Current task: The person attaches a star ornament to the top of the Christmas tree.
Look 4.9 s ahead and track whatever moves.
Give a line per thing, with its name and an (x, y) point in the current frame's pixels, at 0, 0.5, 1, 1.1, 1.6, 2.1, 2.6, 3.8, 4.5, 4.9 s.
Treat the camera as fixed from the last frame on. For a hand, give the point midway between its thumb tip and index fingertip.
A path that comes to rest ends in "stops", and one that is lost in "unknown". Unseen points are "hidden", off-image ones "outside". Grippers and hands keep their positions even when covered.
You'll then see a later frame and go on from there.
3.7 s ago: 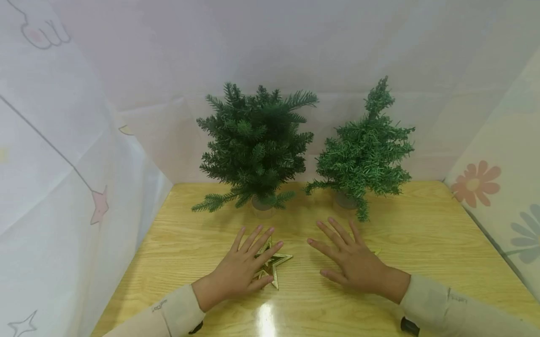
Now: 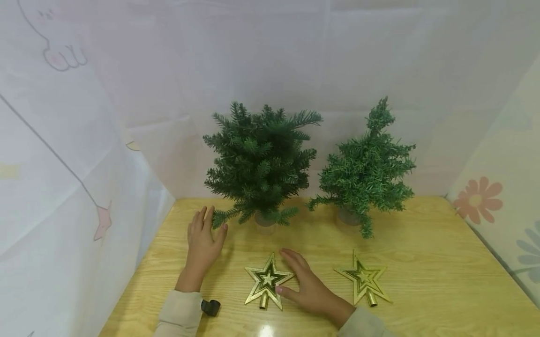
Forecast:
gold star tree topper: (267, 279) (267, 279) (267, 279) (267, 279) (267, 279) (269, 278) (268, 277) (268, 278) (271, 270) (275, 266)
left hand: (213, 217) (210, 217) (212, 221) (211, 222) (208, 226) (210, 228) stops

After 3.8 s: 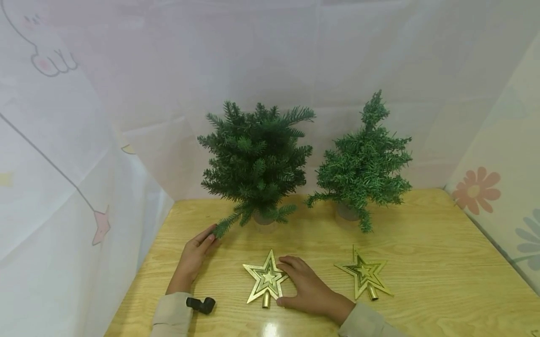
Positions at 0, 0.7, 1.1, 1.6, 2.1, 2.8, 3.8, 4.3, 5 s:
gold star tree topper: (268, 277) (271, 268) (274, 265) (276, 263) (276, 265) (274, 266) (271, 271) stops
right hand: (269, 281) (272, 272) (275, 266) (277, 262) (279, 263) (279, 265) (278, 269) (276, 273) (273, 274)

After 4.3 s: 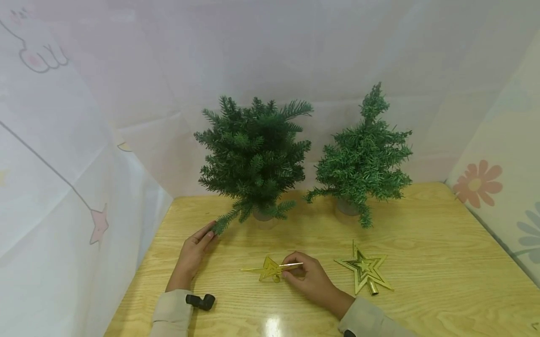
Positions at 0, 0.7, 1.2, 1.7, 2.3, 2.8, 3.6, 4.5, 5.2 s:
gold star tree topper: (270, 269) (272, 267) (272, 266) (272, 266) (272, 266) (273, 265) (273, 260) (270, 253) (271, 237)
right hand: (275, 270) (273, 271) (272, 271) (272, 271) (272, 271) (273, 270) (272, 264) (271, 258) (272, 244)

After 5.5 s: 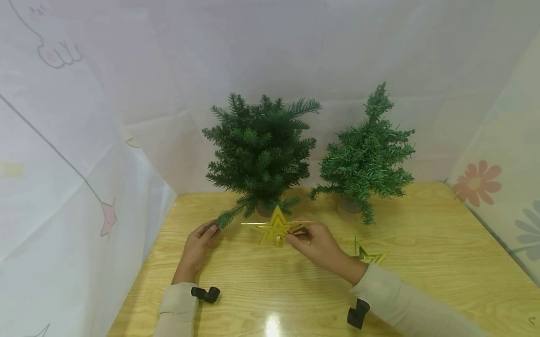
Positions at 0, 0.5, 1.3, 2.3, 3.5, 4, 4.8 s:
gold star tree topper: (278, 227) (278, 218) (277, 208) (280, 198) (282, 179) (279, 176) (272, 173)
right hand: (278, 233) (279, 226) (279, 216) (281, 205) (282, 190) (280, 185) (274, 182)

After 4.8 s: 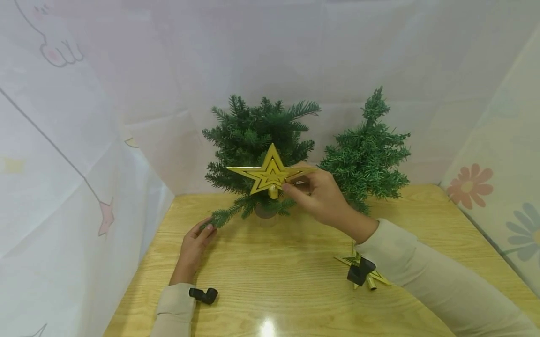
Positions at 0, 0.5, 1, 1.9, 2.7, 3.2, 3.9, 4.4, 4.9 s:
gold star tree topper: (272, 173) (269, 170) (267, 166) (262, 156) (260, 138) (256, 126) (255, 114) (253, 104) (251, 94)
right hand: (274, 182) (272, 178) (269, 176) (266, 164) (265, 148) (262, 138) (262, 126) (260, 117) (258, 108)

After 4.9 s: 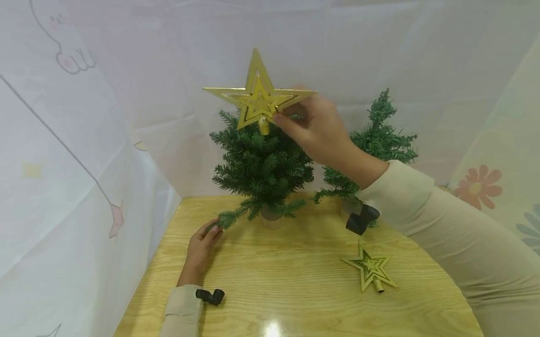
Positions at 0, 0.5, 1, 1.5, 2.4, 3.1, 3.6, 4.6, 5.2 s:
gold star tree topper: (259, 97) (259, 84) (257, 71) (258, 64) (258, 67) (263, 72) (263, 76) (262, 84) (262, 87)
right hand: (266, 111) (265, 97) (264, 86) (263, 80) (263, 79) (268, 84) (268, 88) (267, 94) (266, 97)

